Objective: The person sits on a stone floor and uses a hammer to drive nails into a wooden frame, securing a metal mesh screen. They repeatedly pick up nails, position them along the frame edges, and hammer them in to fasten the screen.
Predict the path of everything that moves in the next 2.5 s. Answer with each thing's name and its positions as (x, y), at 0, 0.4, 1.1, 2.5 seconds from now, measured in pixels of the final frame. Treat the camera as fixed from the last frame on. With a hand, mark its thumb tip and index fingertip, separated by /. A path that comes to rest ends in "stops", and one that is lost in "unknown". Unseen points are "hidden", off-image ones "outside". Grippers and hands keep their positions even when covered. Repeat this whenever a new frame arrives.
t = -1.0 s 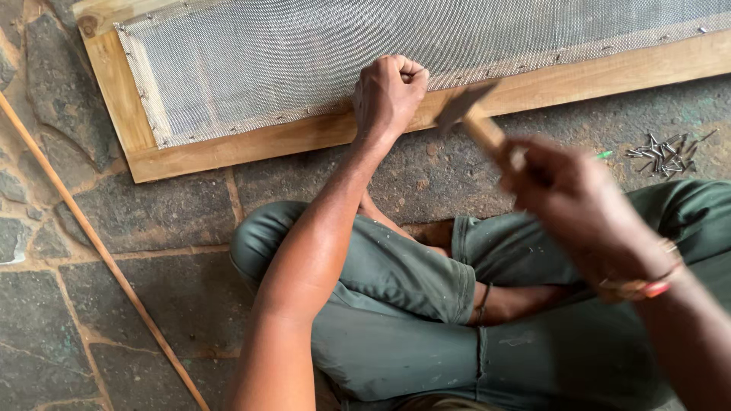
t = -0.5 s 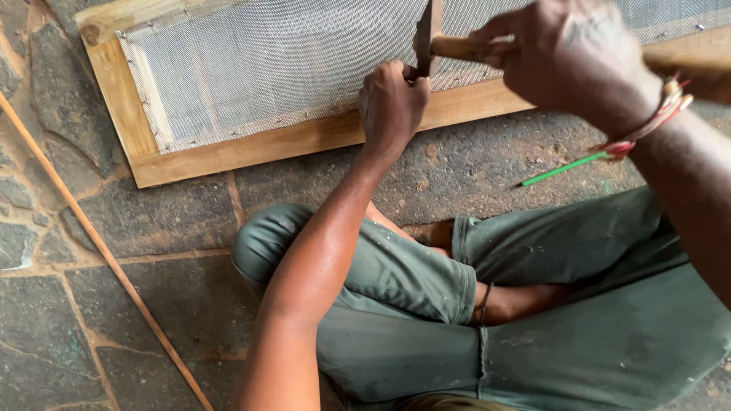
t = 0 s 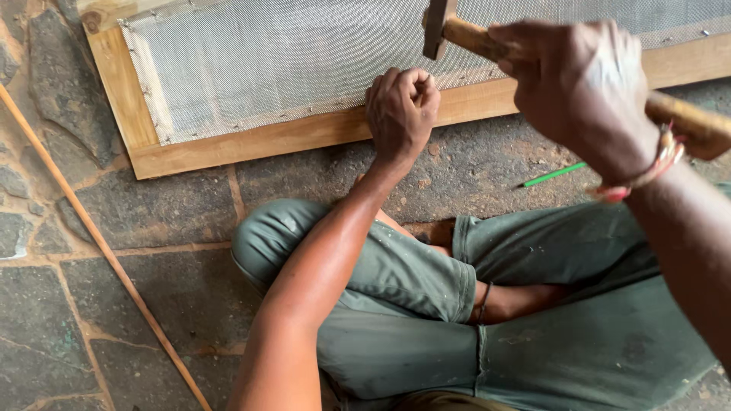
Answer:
wooden-handled hammer: (520, 56) (519, 88) (517, 93) (517, 114)
left hand: (428, 79)/(422, 85) (433, 83)/(424, 85) (435, 87)/(427, 87) (383, 59)/(362, 37)
right hand: (509, 52)/(497, 37) (515, 85)/(500, 66) (512, 95)/(512, 71) (512, 106)/(499, 101)

